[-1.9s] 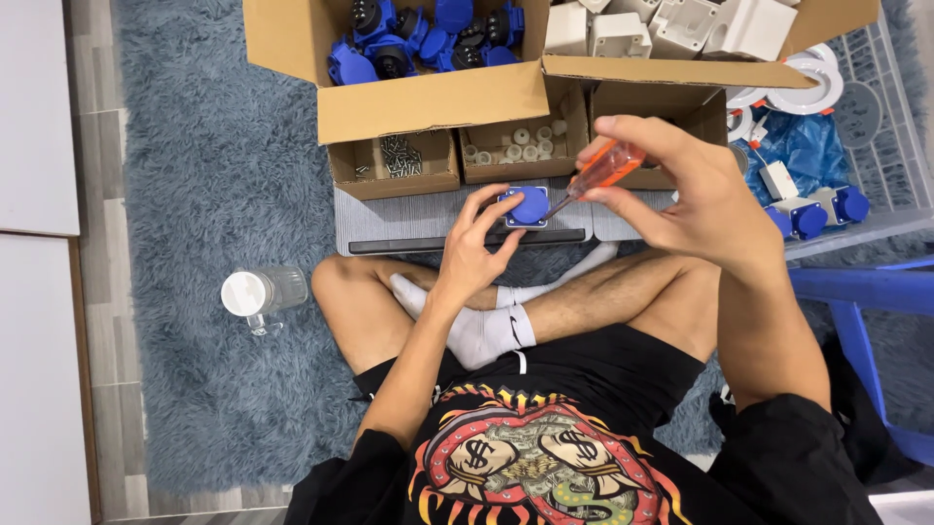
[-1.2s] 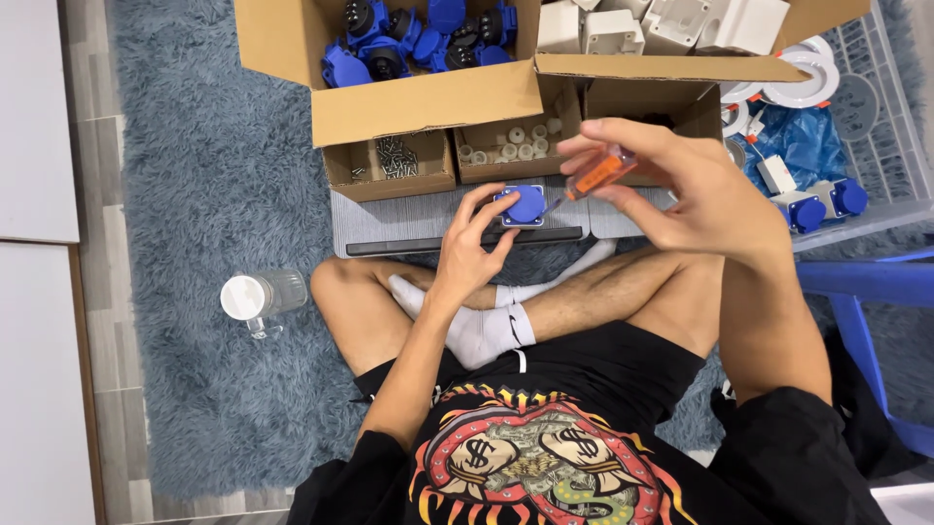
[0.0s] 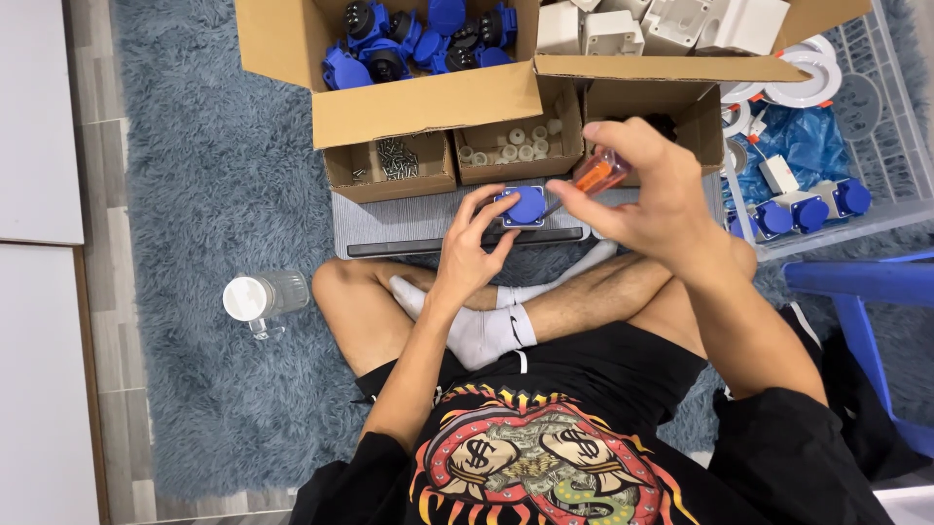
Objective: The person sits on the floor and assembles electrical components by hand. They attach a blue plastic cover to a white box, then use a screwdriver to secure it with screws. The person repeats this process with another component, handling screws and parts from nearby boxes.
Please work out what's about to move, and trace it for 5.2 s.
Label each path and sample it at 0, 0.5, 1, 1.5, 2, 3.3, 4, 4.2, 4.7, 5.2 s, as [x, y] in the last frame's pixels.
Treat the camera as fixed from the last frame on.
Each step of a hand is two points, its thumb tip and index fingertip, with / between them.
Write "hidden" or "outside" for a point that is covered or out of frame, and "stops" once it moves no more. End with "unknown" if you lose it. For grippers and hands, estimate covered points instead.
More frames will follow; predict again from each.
orange-handled screwdriver: [590, 179] [588, 184] [587, 181] [550, 175] [466, 169] [637, 188] [669, 215] [659, 218] stops
small metal screw: hidden hidden hidden hidden hidden [483, 154] [512, 200] [502, 207] [500, 210] [502, 215]
left hand: [514, 229]/[516, 196] [515, 230]/[518, 195] [517, 229]/[518, 196] [515, 228]/[516, 196] [517, 231]/[514, 205] [521, 229]/[504, 187] [507, 216]/[500, 186] [502, 213]/[503, 199] [494, 213]/[497, 212] [493, 218]/[501, 214]
right hand: [550, 189]/[585, 135] [581, 197]/[582, 140] [564, 193]/[600, 130] [566, 188]/[615, 164] [466, 184]/[491, 164] [680, 196]/[717, 186] [724, 220]/[757, 211] [713, 223]/[745, 214] stops

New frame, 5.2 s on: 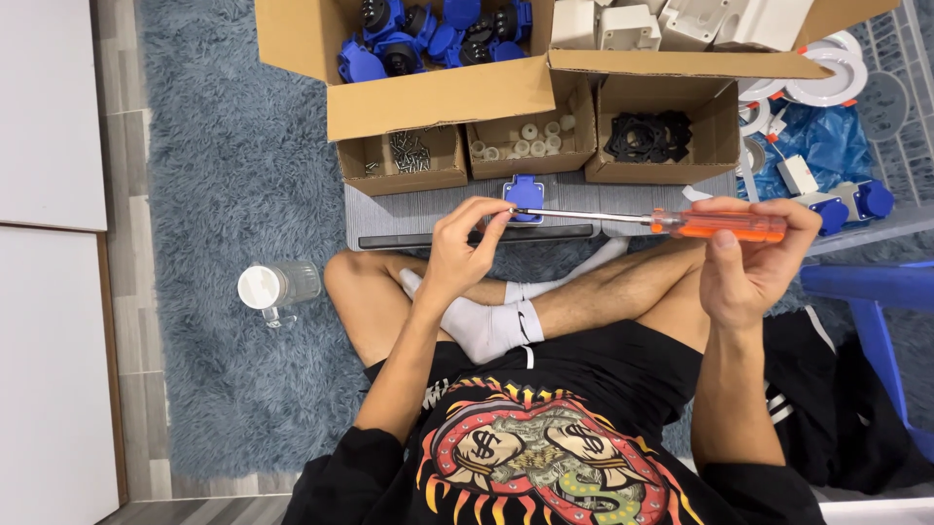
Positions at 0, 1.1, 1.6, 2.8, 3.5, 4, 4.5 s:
orange-handled screwdriver: [674, 222] [708, 215] [703, 213] [687, 225] [664, 179] [634, 168] [610, 178]
small metal screw: [514, 211] [529, 229] [533, 230] [540, 250] [556, 219] [550, 212] [546, 214]
left hand: [505, 214]/[514, 211] [523, 232]/[526, 230] [525, 236]/[528, 235] [536, 251]/[535, 242] [527, 226]/[525, 190] stops
right hand: [726, 229]/[761, 213] [776, 214]/[817, 180] [765, 212]/[805, 179] [728, 225]/[782, 176] [689, 181]/[741, 126] [652, 169]/[690, 116] [604, 190]/[647, 127]

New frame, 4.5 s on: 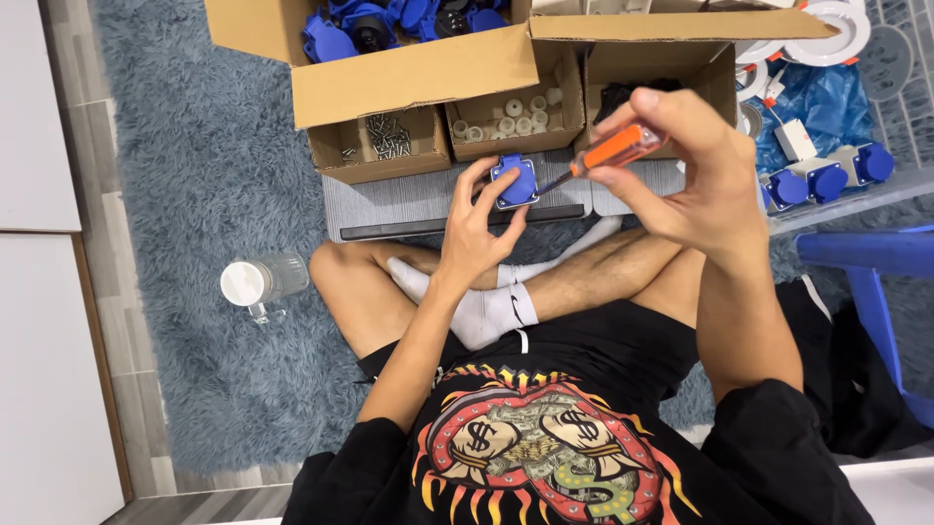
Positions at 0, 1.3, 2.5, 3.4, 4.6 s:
right hand: [595, 167]/[640, 96] [559, 156]/[612, 91] [595, 186]/[612, 111] [604, 184]/[608, 115] [563, 162]/[608, 100]

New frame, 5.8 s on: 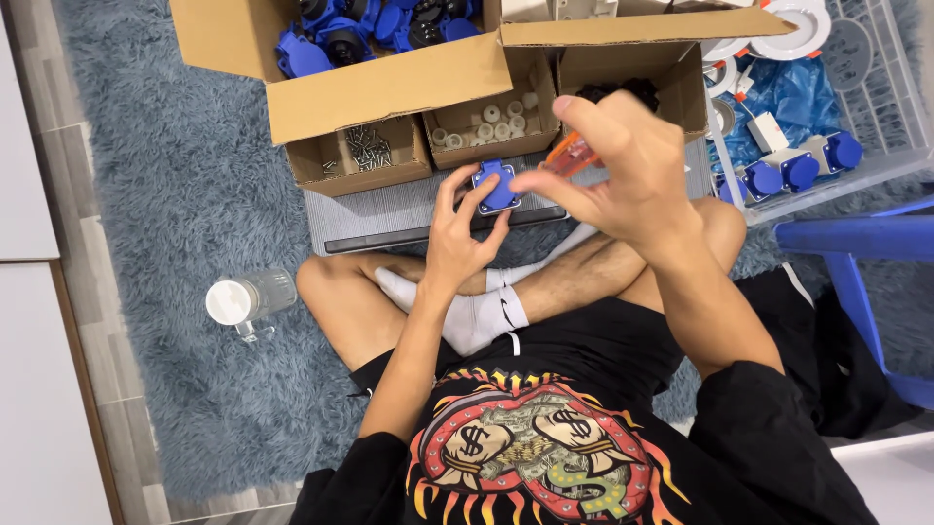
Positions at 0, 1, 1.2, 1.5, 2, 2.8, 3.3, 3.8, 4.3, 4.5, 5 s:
orange-handled screwdriver: [563, 157] [556, 169] [561, 168] [557, 160] [561, 162] [585, 198] [600, 189] stops
white box with blue socket cover: [496, 187] [496, 186] [496, 187] [496, 187] [496, 187] [496, 189] [487, 195] [516, 244] [515, 268] stops
left hand: [503, 210]/[494, 177] [504, 210]/[496, 178] [504, 210]/[496, 179] [504, 211]/[496, 178] [504, 211]/[495, 178] [525, 207]/[478, 165] [511, 212]/[470, 170] [516, 273]/[496, 226] [518, 308]/[501, 231] [521, 306]/[502, 240] [517, 298]/[501, 231]
right hand: [516, 180]/[569, 109] [556, 184]/[552, 130] [554, 187]/[562, 130] [529, 177]/[561, 119] [524, 198]/[571, 126] [572, 210]/[565, 177] [561, 198]/[551, 179] [565, 245]/[541, 197] [535, 307]/[533, 244] [535, 309]/[535, 221] [526, 298]/[529, 234]

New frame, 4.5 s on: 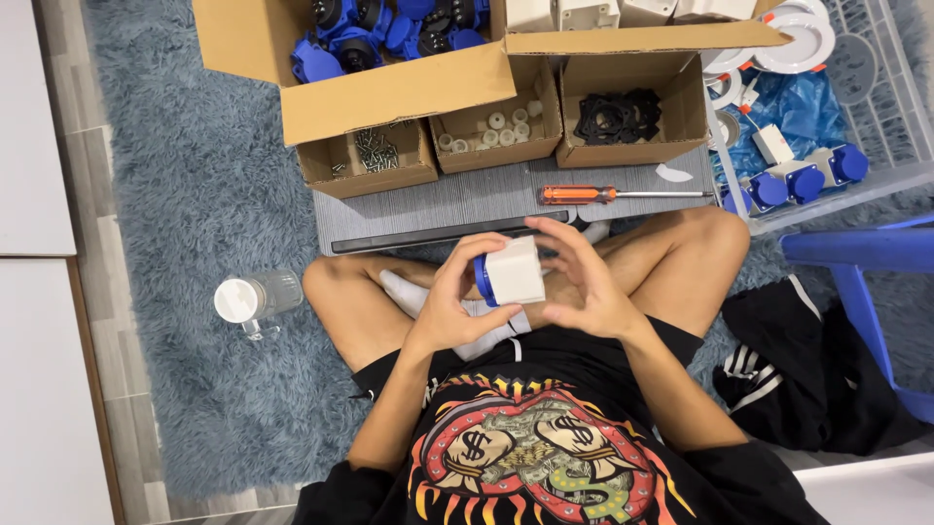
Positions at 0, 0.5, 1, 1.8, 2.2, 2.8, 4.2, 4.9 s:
white box with blue socket cover: [509, 273] [512, 274] [515, 277] [520, 282] [522, 264] [682, 247] [734, 150] hidden
left hand: [522, 311]/[504, 246] [518, 304]/[504, 238] [518, 314]/[503, 248] [508, 299]/[503, 248] [529, 302]/[502, 245] [617, 361]/[619, 302] [655, 464]/[678, 456] [409, 1]/outside
right hand: [536, 315]/[537, 229] [528, 305]/[532, 241] [528, 295]/[527, 236] [519, 302]/[522, 260] [537, 299]/[548, 234] [706, 253]/[713, 209] [726, 148]/[736, 132] [707, 184]/[706, 171]

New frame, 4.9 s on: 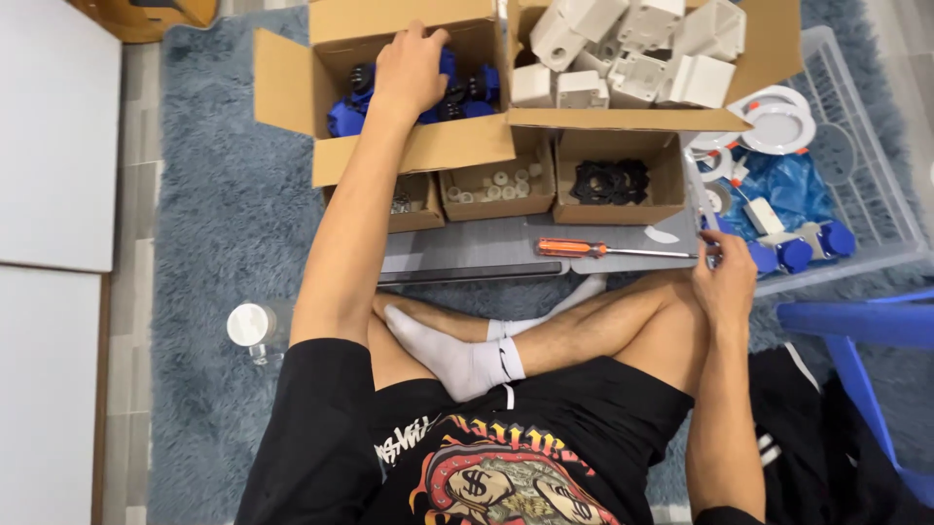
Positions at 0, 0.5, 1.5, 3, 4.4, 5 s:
blue socket cover with black terminal block: [438, 66] [469, 78] [498, 238] stops
black rubber gasket: hidden hidden [600, 179] [523, 232] [498, 233] [498, 236]
left hand: [439, 71]/[443, 33] [462, 93]/[462, 69] [494, 259]/[500, 251] [498, 243]/[494, 222] [482, 239]/[489, 239] [486, 244]/[489, 241]
right hand: [704, 243]/[702, 231] [755, 199]/[753, 191] [602, 181]/[610, 157] [545, 237]/[548, 223] [516, 237]/[511, 236] [513, 239]/[507, 236]

